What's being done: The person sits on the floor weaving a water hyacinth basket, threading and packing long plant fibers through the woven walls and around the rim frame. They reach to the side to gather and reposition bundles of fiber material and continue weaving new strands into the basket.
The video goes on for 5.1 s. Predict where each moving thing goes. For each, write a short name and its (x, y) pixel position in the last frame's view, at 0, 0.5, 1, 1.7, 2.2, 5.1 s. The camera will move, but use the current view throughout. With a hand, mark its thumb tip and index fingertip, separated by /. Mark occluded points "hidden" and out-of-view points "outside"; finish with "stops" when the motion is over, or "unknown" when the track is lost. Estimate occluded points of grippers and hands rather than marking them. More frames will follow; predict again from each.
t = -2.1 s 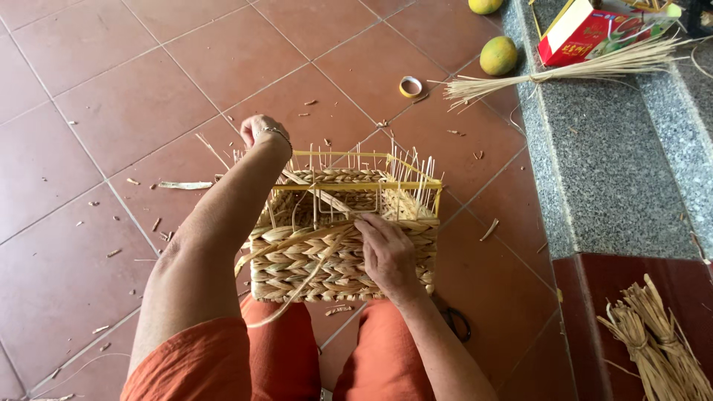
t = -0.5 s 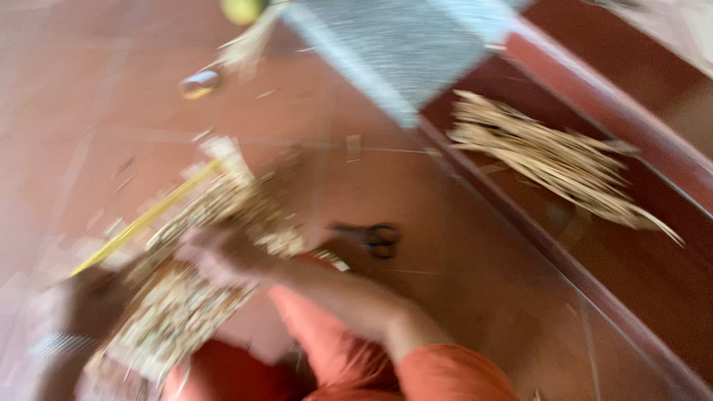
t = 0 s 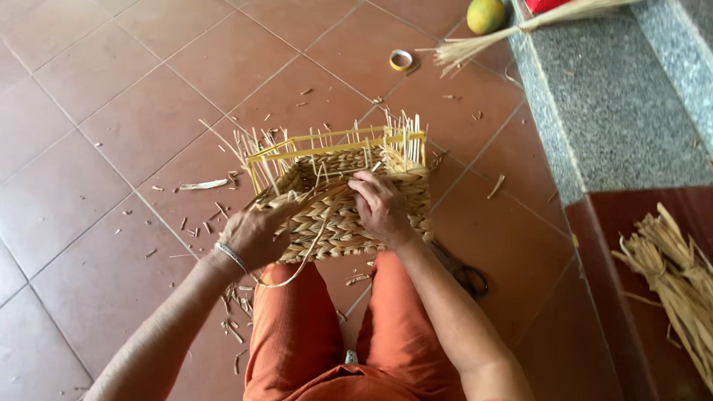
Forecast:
woven water hyacinth basket with yellow frame: (338, 198) (341, 191) (344, 195) (341, 194) (309, 210) (350, 196)
left hand: (282, 219)/(297, 202) (360, 186)/(365, 175) (314, 250)/(320, 242) (256, 215)/(244, 195) (254, 245)/(241, 227) (332, 251)/(331, 222)
right hand: (359, 193)/(352, 183) (359, 186)/(357, 176) (347, 166)/(346, 166) (433, 151)/(439, 139) (451, 202)/(453, 195) (607, 306)/(606, 305)

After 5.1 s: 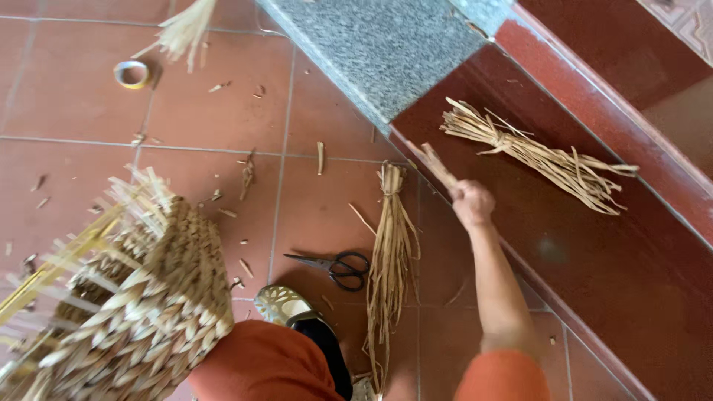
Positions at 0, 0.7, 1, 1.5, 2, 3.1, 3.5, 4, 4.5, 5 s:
woven water hyacinth basket with yellow frame: (117, 301) (8, 365) (8, 365) (8, 365) (8, 365) (59, 321) (72, 314) (76, 310) (58, 321) (84, 301)
long loose water hyacinth strand: (442, 173) (157, 343) (142, 364) (152, 372) outside outside outside outside outside outside
left hand: (145, 371)/(115, 345) (100, 360)/(99, 332) (86, 379)/(84, 346) (85, 387)/(98, 353) outside (78, 316)/(50, 313) (82, 346)/(48, 342) (71, 360)/(64, 352) outside (62, 303)/(30, 283)
right hand: (455, 190)/(454, 190) (212, 340)/(197, 332) (177, 361)/(164, 357) (185, 361)/(199, 376) (162, 391)/(172, 384) (93, 296)/(80, 294) (83, 280)/(81, 280) (72, 281)/(62, 295) (76, 300)/(66, 301) (74, 283)/(64, 285)

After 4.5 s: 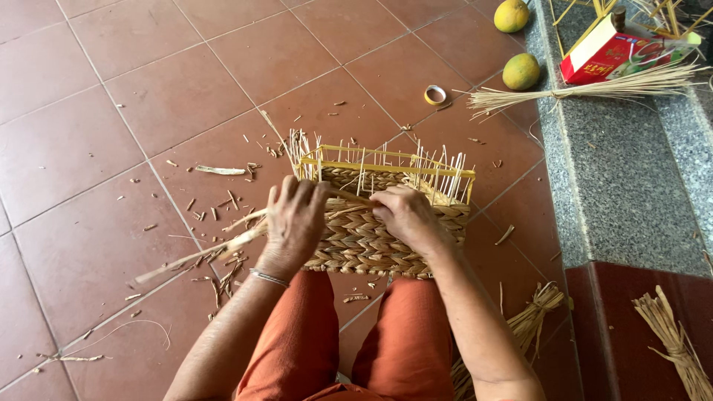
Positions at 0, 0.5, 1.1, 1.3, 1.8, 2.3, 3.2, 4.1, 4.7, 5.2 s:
long loose water hyacinth strand: (254, 234) (278, 256) (288, 266) hidden hidden hidden hidden hidden hidden hidden
left hand: (317, 192)/(325, 185) (364, 200)/(366, 178) (366, 227)/(370, 225) (325, 213)/(329, 197) (283, 214)/(285, 204) (329, 224)/(333, 217) (357, 175)/(358, 168) (306, 208)/(310, 194) (253, 206)/(254, 195) (313, 227)/(317, 217)
right hand: (376, 206)/(372, 202) (389, 199)/(385, 196) (373, 197)/(373, 195) (374, 206)/(374, 203) (373, 193)/(377, 186) (377, 209)/(367, 200) (377, 199)/(375, 190) (361, 195)/(366, 199) (361, 188)/(369, 182) (357, 208)/(351, 193)

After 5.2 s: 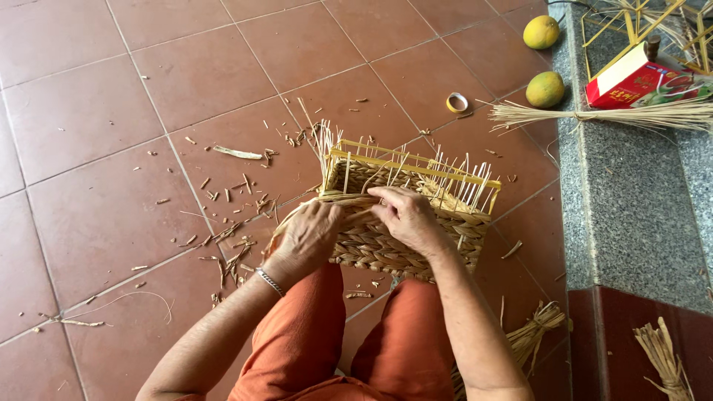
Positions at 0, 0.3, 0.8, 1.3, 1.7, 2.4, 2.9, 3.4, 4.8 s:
left hand: (328, 223)/(333, 213) (307, 183)/(303, 183) (346, 211)/(358, 191) (349, 198)/(360, 202) (330, 193)/(334, 169) (281, 205)/(294, 190) (308, 221)/(310, 215) (343, 199)/(347, 182) (232, 193)/(237, 195)
right hand: (374, 210)/(371, 194) (368, 200)/(367, 194) (380, 195)/(379, 190) (373, 192)/(371, 184) (366, 194)/(368, 194) (361, 183)/(365, 187) (355, 204)/(351, 196) (362, 189)/(361, 186) (350, 179)/(358, 187)

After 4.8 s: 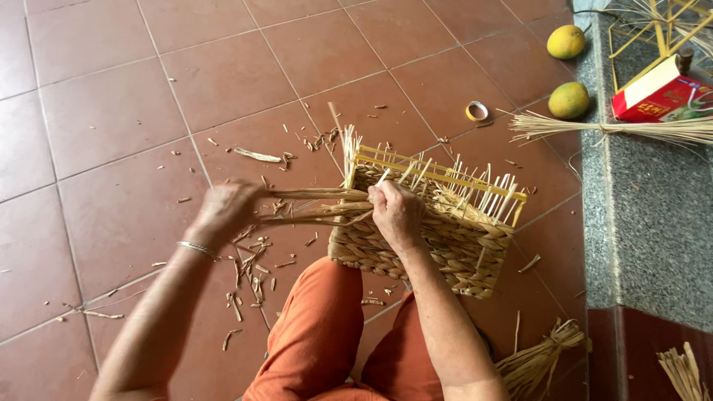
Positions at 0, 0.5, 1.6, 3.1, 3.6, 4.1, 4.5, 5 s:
left hand: (254, 196)/(258, 197) (309, 230)/(308, 204) (353, 180)/(361, 176) (313, 176)/(314, 177) (275, 176)/(291, 185) (327, 196)/(340, 198) (335, 204)/(333, 202) (323, 189)/(320, 176)
right hand: (370, 186)/(377, 195) (369, 183)/(376, 175) (366, 176)/(368, 171) (490, 182)/(496, 194) (490, 181)/(497, 186) (391, 202)/(387, 195) (362, 193)/(366, 188) (358, 182)/(371, 185)

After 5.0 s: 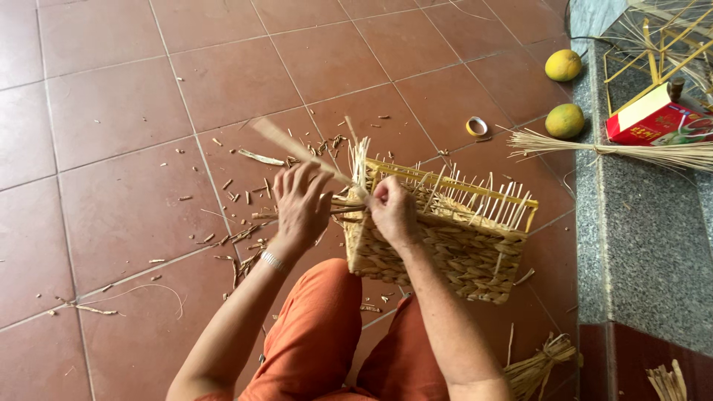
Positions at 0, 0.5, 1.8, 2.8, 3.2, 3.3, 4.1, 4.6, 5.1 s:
woven water hyacinth basket with yellow frame: (438, 229) (395, 190) (376, 246) (377, 246) (372, 247) (367, 245) (370, 254) (378, 252) (374, 247)
tied bundle of tan water hyacinth fibers: (528, 372) (528, 372) (528, 372) (528, 372) (528, 372) (528, 372) outside outside (527, 357)
left hand: (332, 195)/(330, 182) (285, 202)/(262, 200) (432, 263)/(436, 261) (424, 265)/(442, 236) (392, 257)/(402, 251) (387, 258)/(394, 254) (380, 256)/(380, 256) (389, 257)/(395, 250) (508, 347)/(507, 331)
right hand: (365, 190)/(377, 194) (497, 160)/(520, 168) (472, 263)/(476, 260) (463, 267)/(460, 265) (463, 259)/(463, 262) (460, 267)/(462, 265) (498, 395)/(504, 395) (488, 389)/outside (487, 379)/(498, 361)

